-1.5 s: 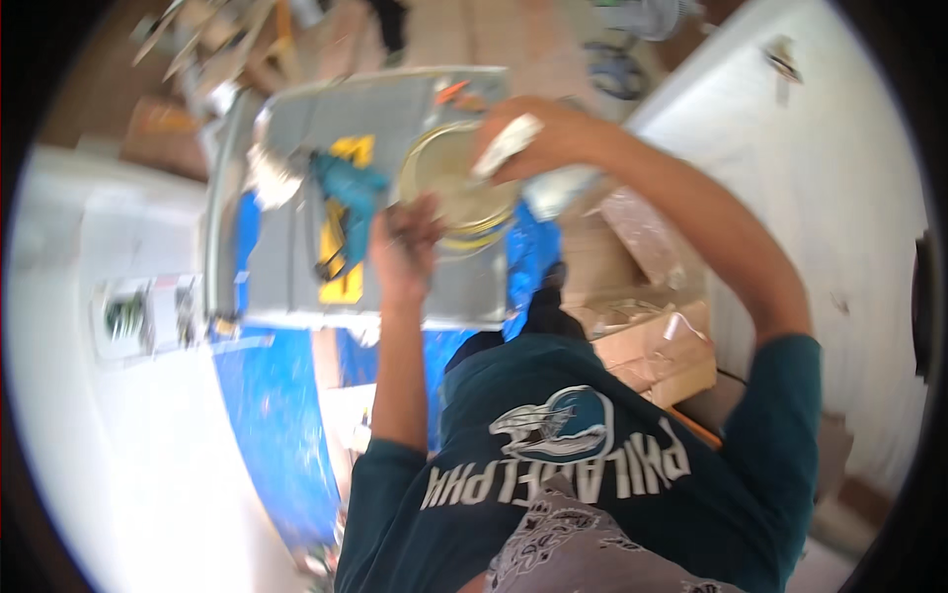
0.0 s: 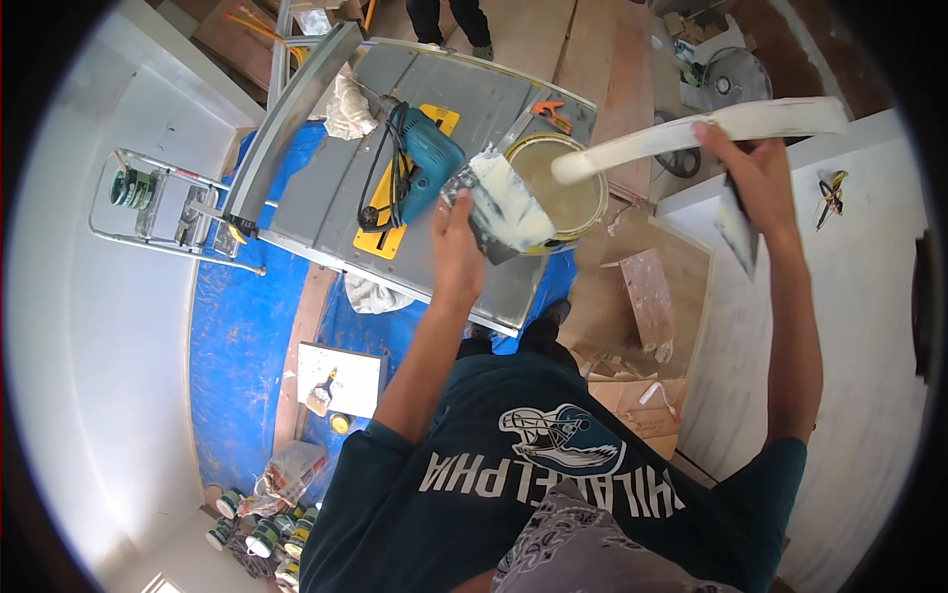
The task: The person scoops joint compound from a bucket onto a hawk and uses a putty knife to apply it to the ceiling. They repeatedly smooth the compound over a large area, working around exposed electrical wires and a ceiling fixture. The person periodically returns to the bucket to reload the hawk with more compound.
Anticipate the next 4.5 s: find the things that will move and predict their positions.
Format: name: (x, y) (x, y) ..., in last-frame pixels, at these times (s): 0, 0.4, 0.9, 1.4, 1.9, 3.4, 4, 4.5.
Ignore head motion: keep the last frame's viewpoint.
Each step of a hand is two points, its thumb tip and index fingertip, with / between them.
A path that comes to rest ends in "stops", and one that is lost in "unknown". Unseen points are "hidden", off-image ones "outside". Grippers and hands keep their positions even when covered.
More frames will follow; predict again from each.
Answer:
compound-covered metal plate (hawk): (499, 205) (532, 185) (524, 187) (527, 188) (537, 198) (525, 129) (582, 143) (612, 208)
gray metal putty scraper: (736, 230) (780, 249) (713, 277) (690, 293) (637, 281) (587, 227) (650, 184) (682, 250)
long compound-coated stirring stick: (696, 132) (714, 114) (689, 148) (692, 183) (648, 184) (617, 125) stops
left hand: (464, 191)/(473, 179) (508, 177)/(512, 166) (506, 185)/(505, 168) (504, 186)/(503, 174) (512, 196)/(511, 184) (530, 89)/(536, 99) (562, 107)/(576, 104) (619, 182)/(615, 173)
right hand: (702, 130)/(702, 126) (730, 116)/(729, 103) (668, 170)/(673, 149) (649, 196)/(656, 176) (596, 190)/(605, 178) (616, 205)/(598, 197) (639, 217)/(664, 178) (682, 267)/(685, 253)

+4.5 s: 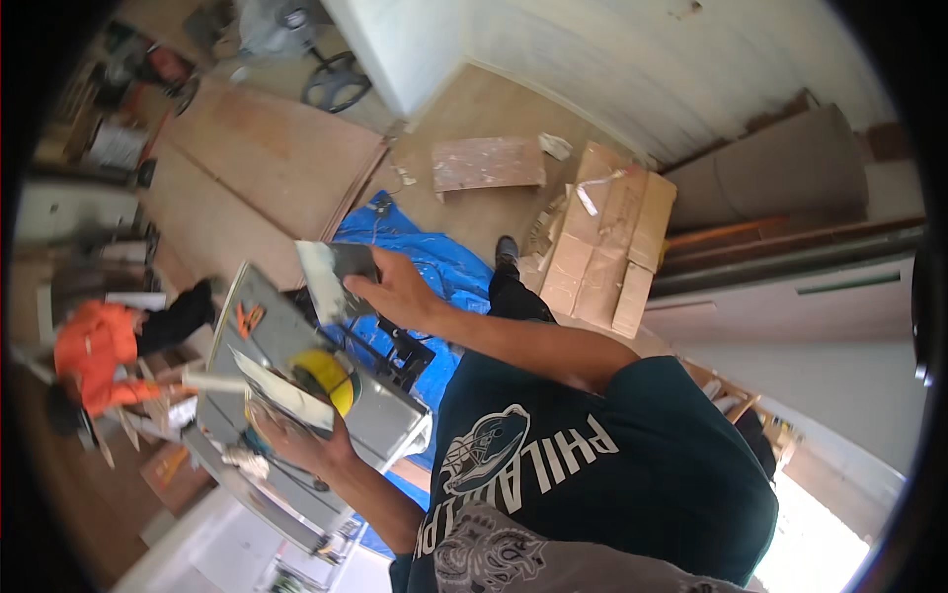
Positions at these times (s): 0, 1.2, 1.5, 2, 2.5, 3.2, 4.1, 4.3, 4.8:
compound-covered metal plate (hawk): (284, 394) (406, 48) (391, 45) outside outside outside outside stops
gray metal putty scraper: (338, 280) (528, 88) (512, 86) outside outside outside hidden hidden hidden
left hand: (257, 409)/(258, 382) (380, 28)/(400, 33) (367, 28)/(389, 29) outside outside outside outside stops
right hand: (355, 285)/(347, 265) (534, 87)/(538, 90) (517, 85)/(521, 89) outside outside outside unknown

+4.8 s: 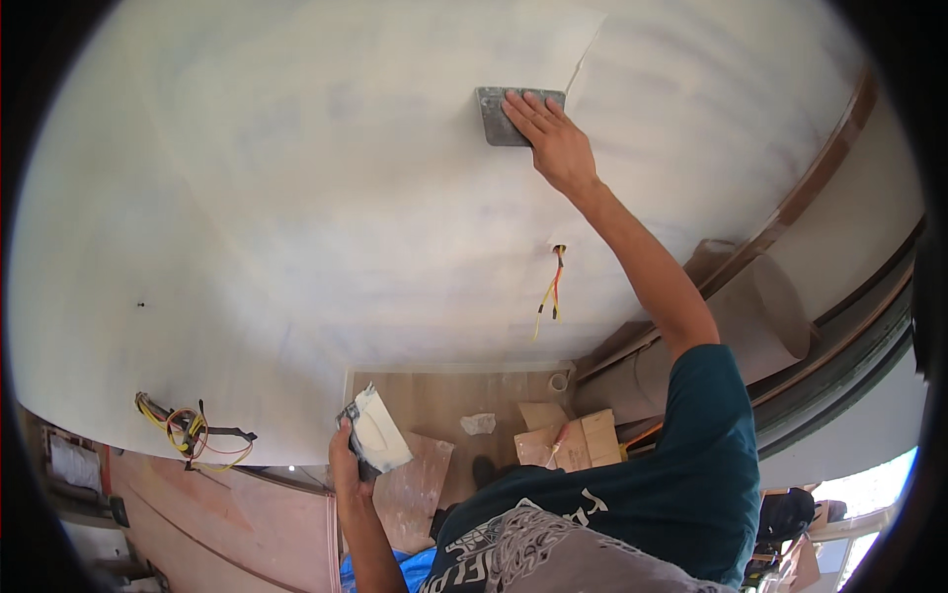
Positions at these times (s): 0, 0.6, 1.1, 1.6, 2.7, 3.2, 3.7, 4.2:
compound-covered metal plate (hawk): (376, 431) (366, 459) (373, 456) (375, 426) (377, 436) (373, 455) (385, 433) (377, 424)
gray metal putty scraper: (520, 116) (490, 230) (502, 273) (601, 41) (535, 156) (506, 257) (537, 188) (620, 79)
left hand: (344, 420)/(362, 410) (335, 446)/(351, 439) (341, 444)/(356, 434) (342, 413)/(359, 400) (348, 420)/(365, 410) (341, 440)/(358, 432) (354, 417)/(372, 408) (346, 408)/(364, 398)
right hand: (544, 133)/(509, 103) (509, 240)/(480, 223) (513, 285)/(493, 270) (620, 66)/(596, 29) (561, 171)/(527, 146) (524, 268)/(499, 252) (561, 205)/(534, 181) (640, 103)/(619, 69)

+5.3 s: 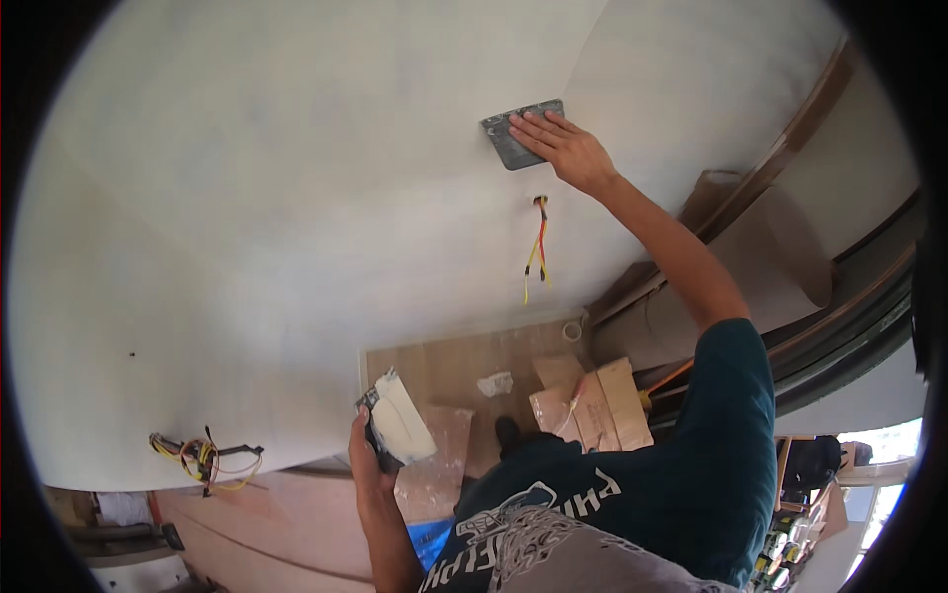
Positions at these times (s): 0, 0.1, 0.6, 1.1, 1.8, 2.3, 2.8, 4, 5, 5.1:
compound-covered metal plate (hawk): (397, 421) (395, 426) (402, 429) (394, 418) (394, 411) (396, 416) (394, 429) (408, 284) (392, 373) (391, 373)
gray metal putty scraper: (523, 135) (519, 158) (540, 206) (604, 13) outside (539, 113) (551, 198) (637, 140) outside outside
left hand: (360, 409)/(381, 396) (360, 415)/(379, 402) (367, 418)/(385, 407) (359, 406)/(378, 390) (358, 399)/(378, 381) (360, 405)/(380, 389) (359, 417)/(378, 403) (346, 244)/(387, 243) (346, 355)/(374, 349) (349, 352)/(376, 345)
right hand: (556, 144)/(515, 127) (548, 167)/(510, 153) (554, 213)/(531, 202) (634, 35)/(607, 4) outside (573, 126)/(531, 106) (568, 207)/(545, 196) (645, 167)/(636, 134) (644, 21)/outside (654, 5)/outside

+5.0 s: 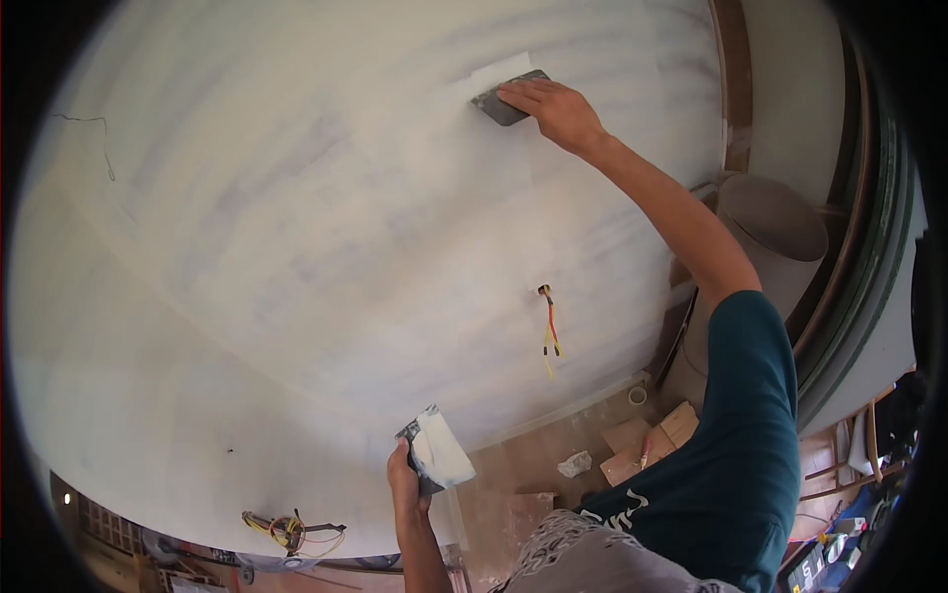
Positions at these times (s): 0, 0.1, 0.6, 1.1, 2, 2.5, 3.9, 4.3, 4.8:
compound-covered metal plate (hawk): (437, 451) (437, 450) (448, 452) (439, 464) (442, 445) (444, 447) (455, 441) (439, 454) (445, 455)
gray metal putty scraper: (511, 98) (509, 80) (530, 179) (569, 265) (534, 62) (572, 77) (539, 177) (576, 261) (587, 280)
left hand: (398, 439)/(421, 434) (401, 437)/(423, 431) (412, 437)/(433, 433) (407, 448)/(427, 446) (407, 432)/(428, 424) (409, 434)/(431, 426) (415, 423)/(443, 416) (397, 434)/(428, 428) (411, 437)/(433, 431)
right hand: (544, 104)/(503, 90) (542, 86)/(500, 70) (561, 185)/(520, 178) (589, 274)/(560, 266) (571, 75)/(531, 54) (611, 94)/(579, 69) (577, 184)/(530, 175) (600, 268)/(569, 256) (609, 290)/(590, 273)

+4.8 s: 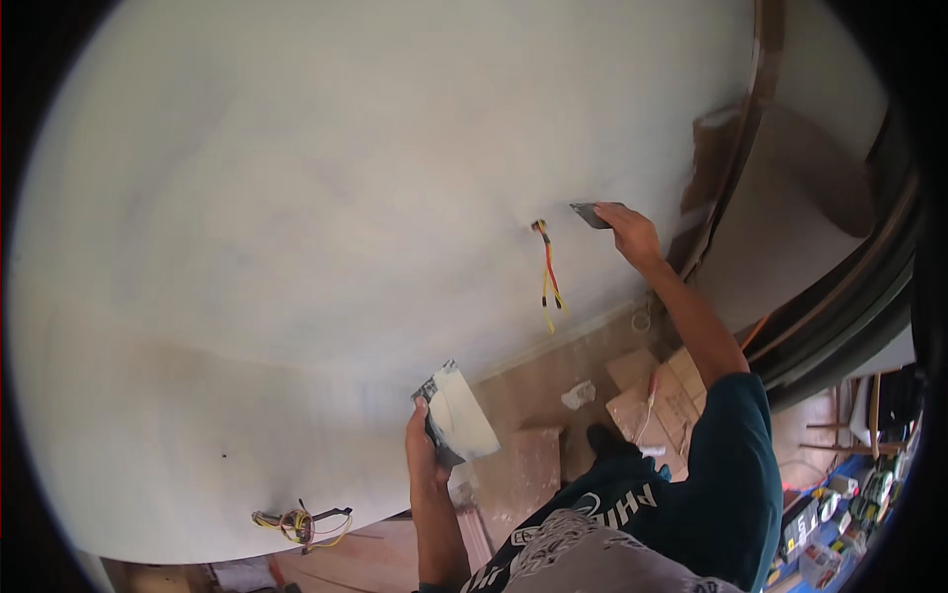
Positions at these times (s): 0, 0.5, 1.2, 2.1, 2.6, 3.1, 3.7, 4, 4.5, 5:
compound-covered metal plate (hawk): (456, 415) (449, 442) (451, 364) (425, 271) (405, 409) (425, 398) (432, 405) (424, 419) (437, 412) (443, 398)
gray metal putty scraper: (595, 213) (536, 38) (579, 165) (587, 236) outside outside (600, 127) (603, 194) (623, 178) outside
left hand: (419, 399)/(441, 389) (411, 437)/(429, 418) (396, 351)/(427, 338) (369, 238)/(410, 256) (369, 398)/(386, 381) (390, 386)/(409, 371) (395, 390)/(414, 377) (390, 402)/(407, 392) (399, 394)/(417, 382) (405, 387)/(422, 371)
right hand: (619, 224)/(599, 205) (577, 45)/(533, 29) (590, 176)/(569, 157) (600, 242)/(585, 228) (637, 7)/outside outside (629, 142)/(594, 123) (625, 202)/(598, 189) (646, 188)/(625, 170) (645, 8)/outside

